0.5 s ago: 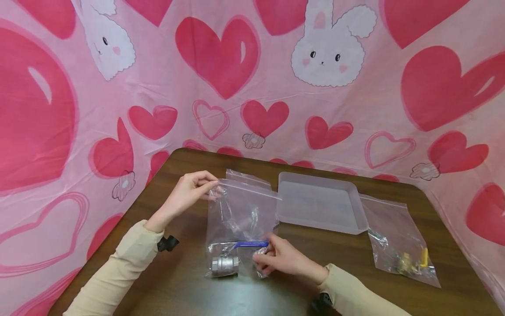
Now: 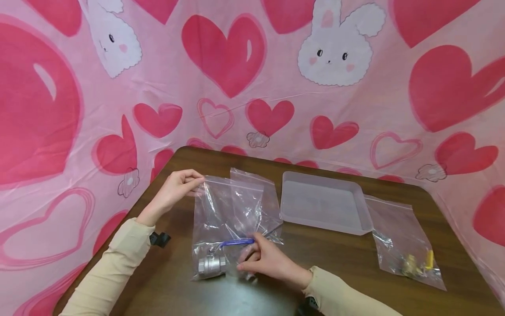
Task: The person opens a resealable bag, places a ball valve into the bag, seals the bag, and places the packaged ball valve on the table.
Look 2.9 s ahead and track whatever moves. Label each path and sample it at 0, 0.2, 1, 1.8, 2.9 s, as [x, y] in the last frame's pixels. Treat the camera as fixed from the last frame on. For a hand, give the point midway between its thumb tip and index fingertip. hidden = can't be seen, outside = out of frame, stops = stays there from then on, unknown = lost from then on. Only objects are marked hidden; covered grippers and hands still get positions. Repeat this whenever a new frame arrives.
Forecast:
clear resealable bag with blue-handled silver ball valve: [225, 230] [220, 229] [209, 227] [203, 215] hidden
left hand: [204, 182] [198, 181] [185, 182] [183, 175] unknown
right hand: [240, 255] [234, 254] [227, 268] [216, 257] unknown

